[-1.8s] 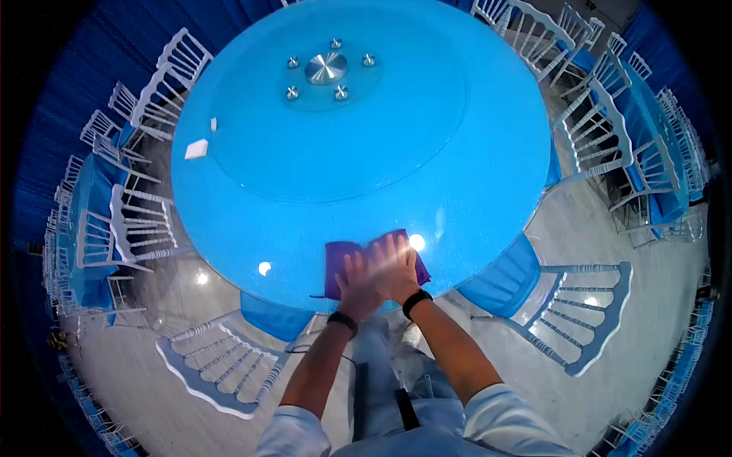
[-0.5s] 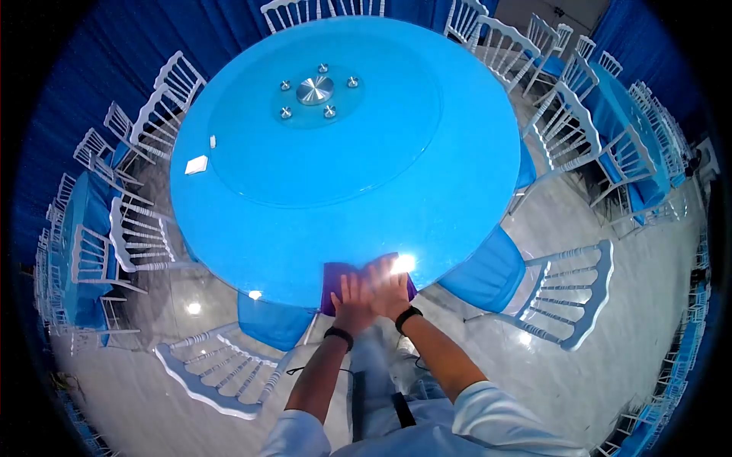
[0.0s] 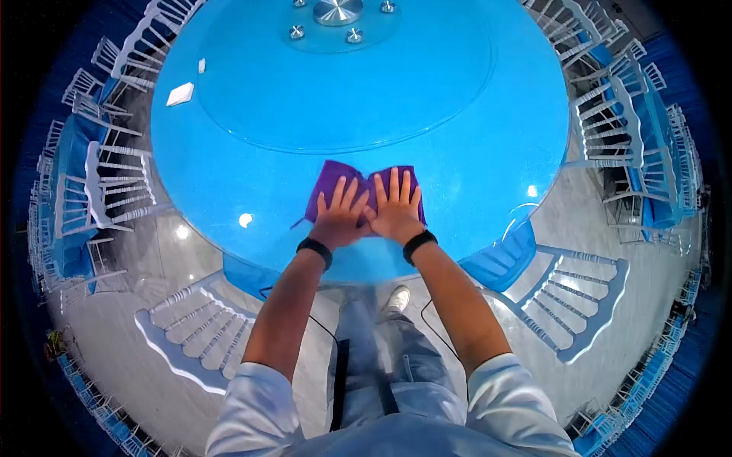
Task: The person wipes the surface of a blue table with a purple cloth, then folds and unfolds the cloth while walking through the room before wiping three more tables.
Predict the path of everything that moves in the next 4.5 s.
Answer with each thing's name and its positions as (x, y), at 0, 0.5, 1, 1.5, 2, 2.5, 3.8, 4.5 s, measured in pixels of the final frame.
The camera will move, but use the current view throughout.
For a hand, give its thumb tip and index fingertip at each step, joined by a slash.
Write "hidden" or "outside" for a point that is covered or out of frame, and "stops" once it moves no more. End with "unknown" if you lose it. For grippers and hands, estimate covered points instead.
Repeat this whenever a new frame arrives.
purple cloth: (364, 192) (367, 192) (378, 266) (364, 254) (289, 187) (345, 250) (384, 254) (479, 241)
left hand: (372, 225)/(362, 192) (374, 216)/(362, 188) (392, 295)/(375, 261) (370, 283)/(365, 260) (286, 202)/(273, 178) (355, 270)/(332, 235) (352, 274)/(358, 244) (484, 237)/(486, 222)
right hand: (367, 208)/(378, 176) (369, 202)/(379, 172) (390, 288)/(395, 256) (376, 286)/(382, 246) (319, 208)/(313, 175) (380, 286)/(375, 249) (404, 266)/(413, 241) (496, 237)/(498, 231)

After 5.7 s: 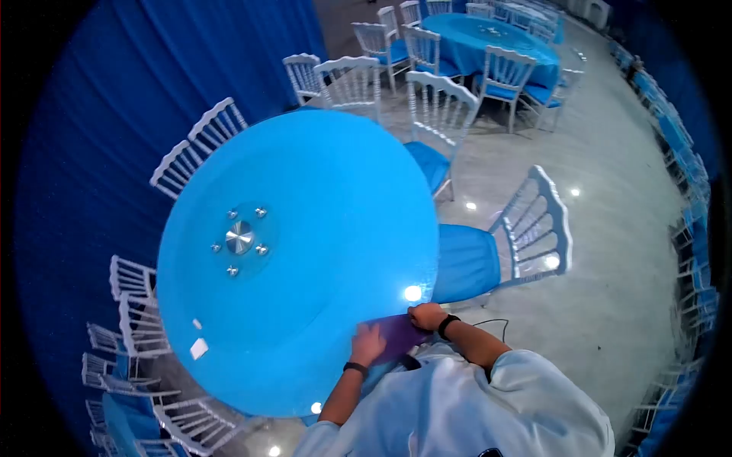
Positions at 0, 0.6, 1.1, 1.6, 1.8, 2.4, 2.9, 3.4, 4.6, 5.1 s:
purple cloth: (397, 334) (347, 377) (400, 336) (348, 378) (368, 357) (351, 352) (366, 343) (358, 359) (432, 274) (405, 303)
left hand: (381, 338)/(376, 326) (336, 385)/(331, 380) (378, 331)/(375, 328) (326, 379)/(325, 378) (346, 349)/(344, 348) (341, 355)/(327, 349) (358, 338)/(346, 334) (354, 358)/(346, 348) (426, 286)/(400, 275) (395, 324)/(376, 315)
right hand: (413, 320)/(413, 315) (362, 362)/(358, 362) (425, 331)/(426, 328) (371, 364)/(362, 364) (396, 346)/(389, 344) (384, 354)/(375, 352) (399, 339)/(390, 338) (396, 370)/(390, 371) (456, 260)/(453, 259) (434, 242)/(433, 233)

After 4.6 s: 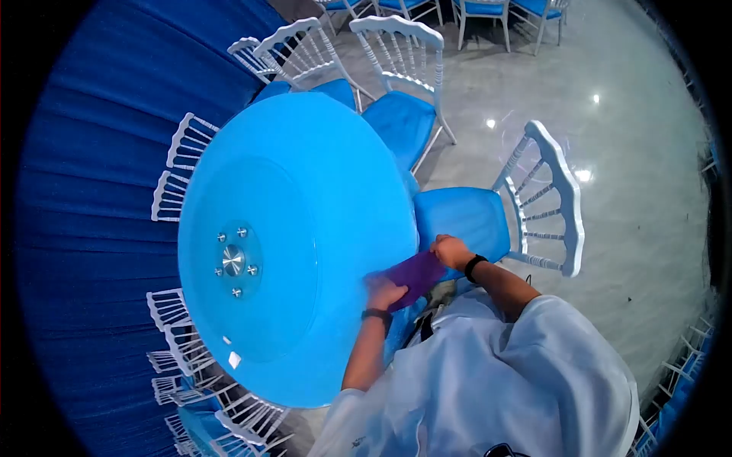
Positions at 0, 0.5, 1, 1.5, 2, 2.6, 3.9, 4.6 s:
purple cloth: (413, 275) (394, 299) (396, 291) (398, 271) (402, 260) (387, 288) (360, 336) (375, 322)
left hand: (406, 291)/(380, 277) (384, 325)/(367, 315) (411, 313)/(392, 301) (412, 308)/(402, 289) (411, 299)/(397, 281) (396, 327)/(384, 307) (363, 368)/(359, 354) (363, 354)/(364, 342)
right hand: (440, 256)/(436, 254) (410, 239)/(409, 227) (416, 274)/(410, 270) (417, 256)/(409, 239) (425, 248)/(416, 234) (410, 290)/(398, 283) (382, 338)/(378, 328) (394, 313)/(395, 309)

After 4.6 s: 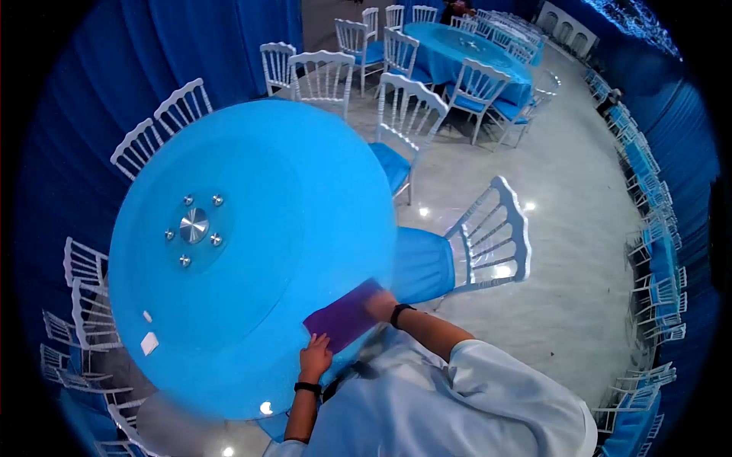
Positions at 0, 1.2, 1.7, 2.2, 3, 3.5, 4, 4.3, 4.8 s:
purple cloth: (345, 316) (301, 357) (328, 333) (392, 335) (550, 310) (598, 280) (628, 244) (641, 234) (650, 230)
left hand: (327, 351)/(327, 339) (289, 386)/(283, 375) (325, 353)/(319, 341) (377, 344)/(378, 334) (546, 302)/(545, 302) (596, 277)/(595, 278) (628, 244)/(627, 242) (643, 233)/(642, 233) (654, 224)/(653, 227)
right hand: (368, 308)/(366, 306) (328, 357)/(329, 354) (354, 344)/(353, 340) (417, 337)/(412, 335) (677, 332)/(673, 334) (686, 262)/(685, 261) (666, 244)/(665, 244) (640, 239)/(641, 232) (650, 231)/(651, 228)

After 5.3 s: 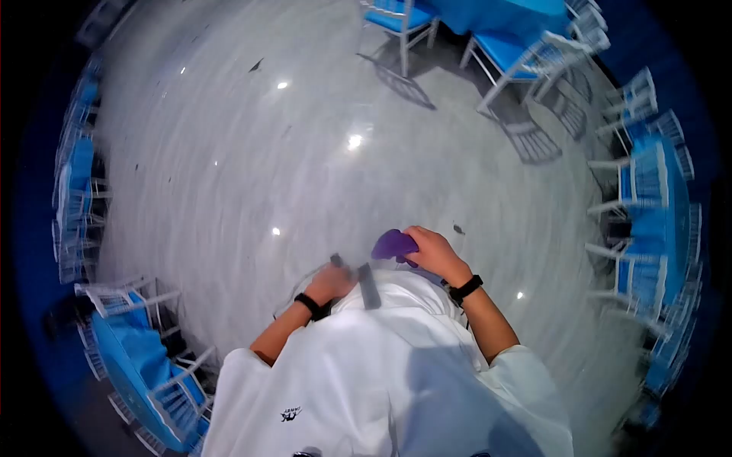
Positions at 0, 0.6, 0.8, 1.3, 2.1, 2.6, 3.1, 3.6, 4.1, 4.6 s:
purple cloth: (395, 246) (351, 58) (337, 17) outside outside outside outside outside outside outside
left hand: (359, 280)/(351, 275) (312, 102)/(304, 113) (302, 77)/(297, 90) outside/(280, 10) outside outside outside outside outside outside
right hand: (407, 253)/(406, 237) (360, 57)/(359, 50) (345, 17)/(346, 12) outside outside outside outside outside outside outside

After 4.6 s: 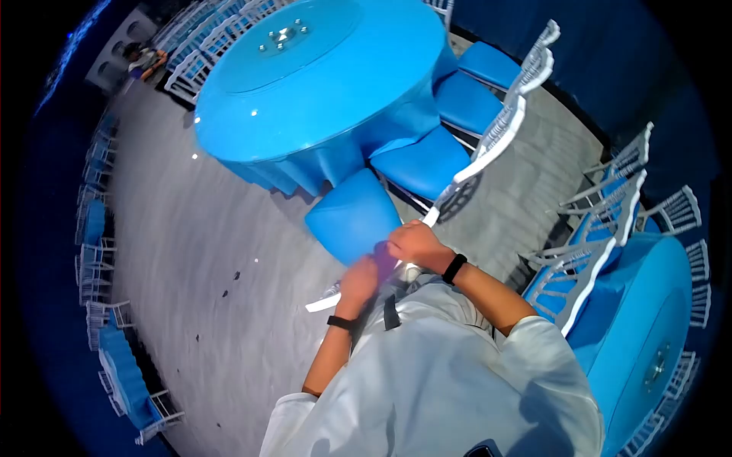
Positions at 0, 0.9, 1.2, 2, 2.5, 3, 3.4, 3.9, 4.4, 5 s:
purple cloth: (384, 258) (394, 250) (372, 272) (390, 266) (373, 274) (363, 278) (354, 284) (377, 268) (323, 300) (265, 332)
left hand: (370, 264)/(370, 258) (391, 249)/(390, 259) (360, 274)/(359, 275) (387, 274)/(384, 272) (364, 280)/(360, 273) (361, 292)/(352, 277) (354, 295)/(344, 281) (374, 280)/(368, 276) (323, 313)/(313, 299) (266, 342)/(266, 331)
right hand: (392, 247)/(397, 247) (399, 238)/(411, 237) (373, 263)/(387, 261) (394, 263)/(403, 257) (380, 277)/(385, 268) (378, 284)/(372, 270) (366, 289)/(367, 277) (385, 277)/(381, 258) (330, 308)/(331, 292) (274, 334)/(267, 326)

